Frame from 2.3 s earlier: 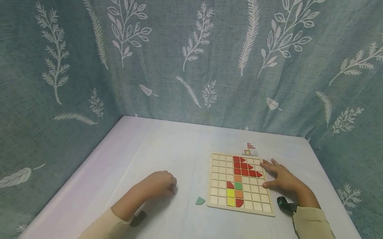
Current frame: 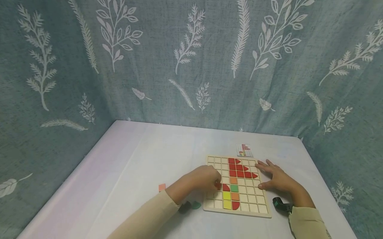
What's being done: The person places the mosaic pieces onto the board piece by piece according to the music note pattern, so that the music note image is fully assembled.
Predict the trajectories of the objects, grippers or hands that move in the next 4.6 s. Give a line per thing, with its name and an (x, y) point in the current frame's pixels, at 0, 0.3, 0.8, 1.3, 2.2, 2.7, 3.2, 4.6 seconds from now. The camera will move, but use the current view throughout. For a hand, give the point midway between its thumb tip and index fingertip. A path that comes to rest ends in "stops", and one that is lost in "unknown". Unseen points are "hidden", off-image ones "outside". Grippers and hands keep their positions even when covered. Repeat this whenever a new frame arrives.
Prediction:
orange square mosaic piece: (162, 187) (162, 187) (162, 187) (162, 187) (162, 187) (172, 187) (178, 180) (212, 194)
left hand: (212, 187) (214, 188) (212, 186) (197, 189) (158, 188) (168, 187) (174, 183) (205, 194)

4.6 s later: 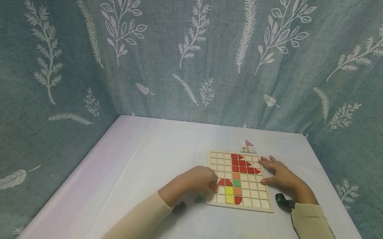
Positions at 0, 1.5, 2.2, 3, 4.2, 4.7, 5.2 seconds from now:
orange square mosaic piece: (215, 189) (207, 162) (205, 155) (219, 182) (219, 190) stops
left hand: (208, 189) (205, 163) (202, 156) (213, 182) (211, 189) (215, 190) (217, 189)

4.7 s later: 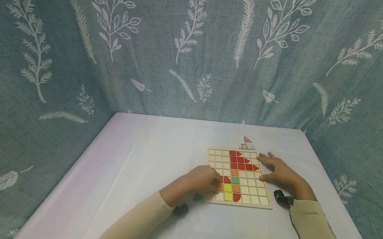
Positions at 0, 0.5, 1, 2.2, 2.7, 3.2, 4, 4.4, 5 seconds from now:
green quarter-circle mosaic piece: (197, 197) (197, 197) (197, 197) hidden (197, 195) (194, 189) (212, 192) (219, 194) (221, 195)
left hand: (213, 187) (216, 187) (209, 186) (196, 195) (196, 199) (189, 192) (206, 194) (213, 194) (216, 193)

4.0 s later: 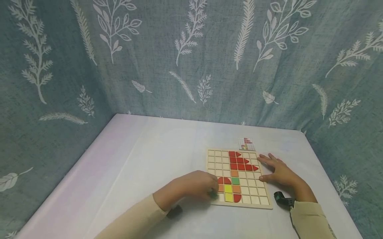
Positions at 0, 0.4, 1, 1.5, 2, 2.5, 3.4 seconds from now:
green quarter-circle mosaic piece: (213, 194) (220, 195) stops
left hand: (206, 196) (214, 196) (216, 195) (218, 191) (218, 190) (210, 188) unknown

